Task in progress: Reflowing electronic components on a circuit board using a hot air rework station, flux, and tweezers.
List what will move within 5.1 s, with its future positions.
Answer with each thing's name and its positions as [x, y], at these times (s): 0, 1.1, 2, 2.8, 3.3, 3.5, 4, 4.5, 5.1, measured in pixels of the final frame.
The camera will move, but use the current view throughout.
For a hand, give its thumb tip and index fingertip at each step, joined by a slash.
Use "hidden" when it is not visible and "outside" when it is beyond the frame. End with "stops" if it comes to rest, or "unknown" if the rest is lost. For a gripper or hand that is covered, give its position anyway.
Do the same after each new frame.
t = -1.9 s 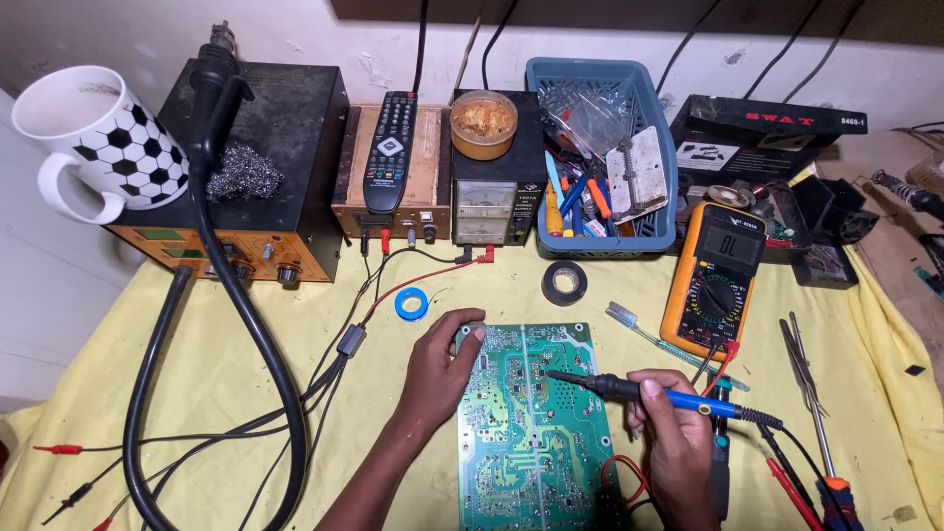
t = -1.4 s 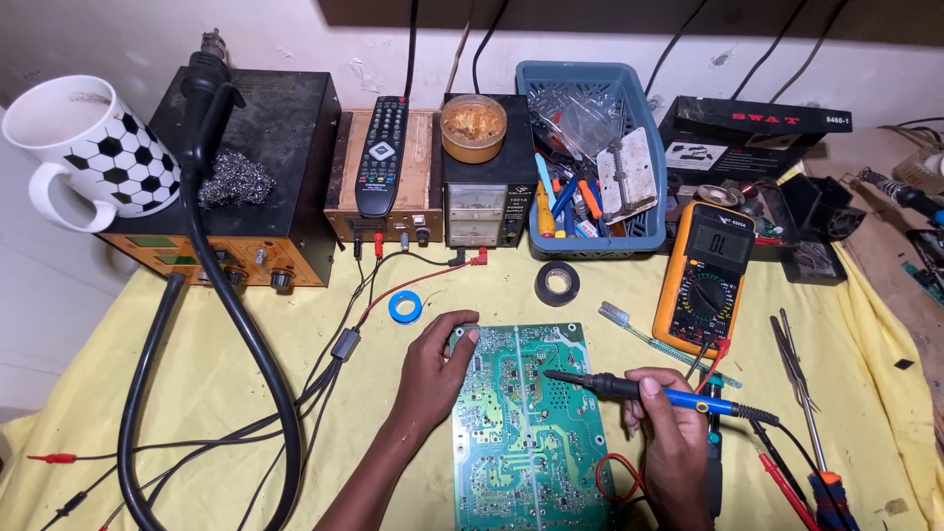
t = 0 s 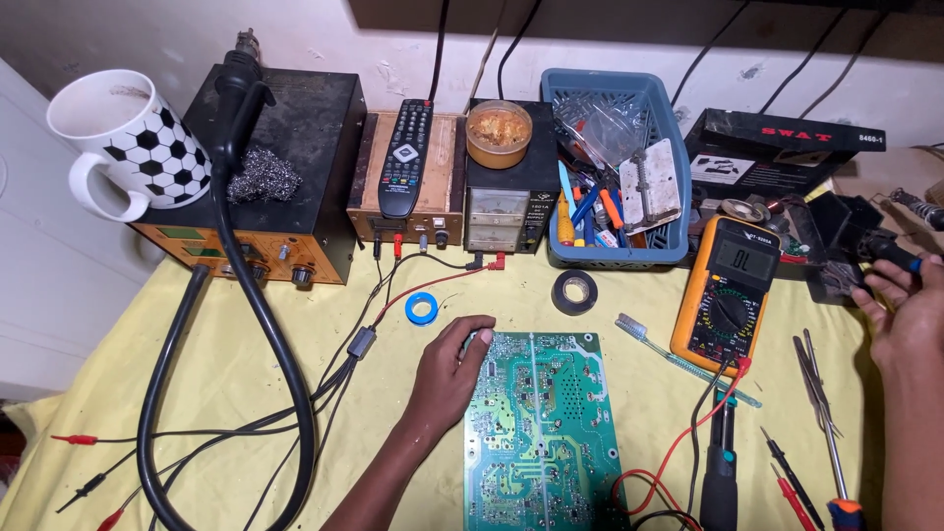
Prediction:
left hand: [486, 333]/[497, 322] [480, 333]/[489, 330] [496, 355]/[505, 334] [232, 273]/[232, 269] [246, 253]/[247, 265] [246, 254]/[247, 265] [244, 259]/[245, 264] [247, 258]/[243, 269] [245, 251]/[239, 272]
right hand: [933, 263]/[915, 256] [887, 295]/[881, 294] [753, 499]/[773, 477] [748, 491]/[757, 473] [747, 491]/[750, 473] stops

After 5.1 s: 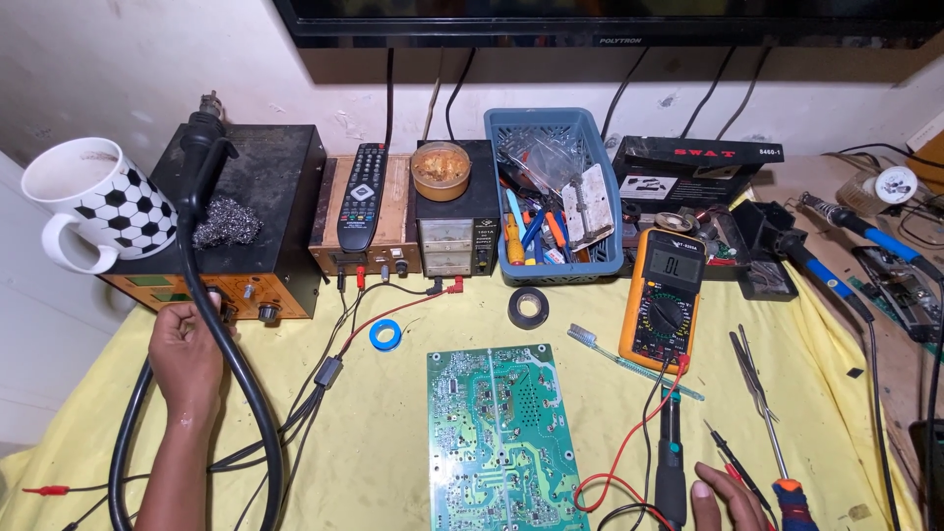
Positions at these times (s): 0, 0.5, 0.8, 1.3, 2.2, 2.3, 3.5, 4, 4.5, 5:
left hand: [215, 294]/[209, 314] [216, 291]/[209, 310] [214, 290]/[208, 310] [213, 296]/[206, 312] [209, 313]/[211, 322] [215, 317]/[213, 320] stops

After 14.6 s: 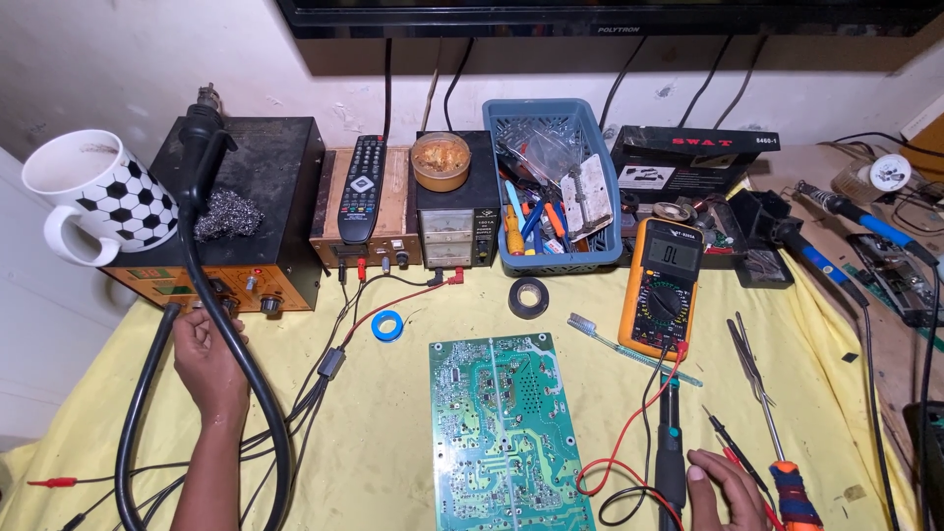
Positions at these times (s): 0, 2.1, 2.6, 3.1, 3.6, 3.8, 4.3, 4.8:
red and black multimeter test leads: [612, 457] hidden [617, 475] [609, 463] [638, 458] [642, 441] stops
left hand: [217, 312]/[218, 313] [217, 311]/[220, 315] [213, 310]/[217, 317] [212, 311]/[217, 318] [212, 311]/[217, 316] [212, 311]/[217, 316] [221, 319]/[224, 316] [224, 244]/[218, 249]

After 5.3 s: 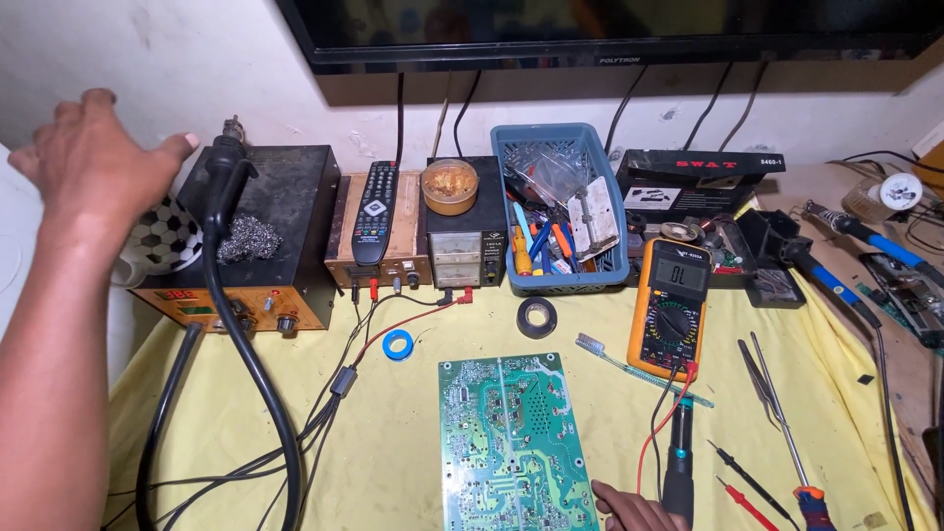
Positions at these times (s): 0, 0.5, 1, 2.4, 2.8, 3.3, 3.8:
soccer ball pattern mug: [159, 236] [143, 225] [180, 119] [281, 140] stops
black hot air gun with hose: [223, 171] [223, 171] [223, 171] hidden [218, 173] [202, 175] [127, 179]
left hand: [192, 139]/[106, 100] [181, 202]/[70, 172] [211, 94]/[94, 44] [302, 113]/[202, 48] [215, 179]/[199, 199] [202, 185]/[187, 214] [148, 186]/[134, 216]

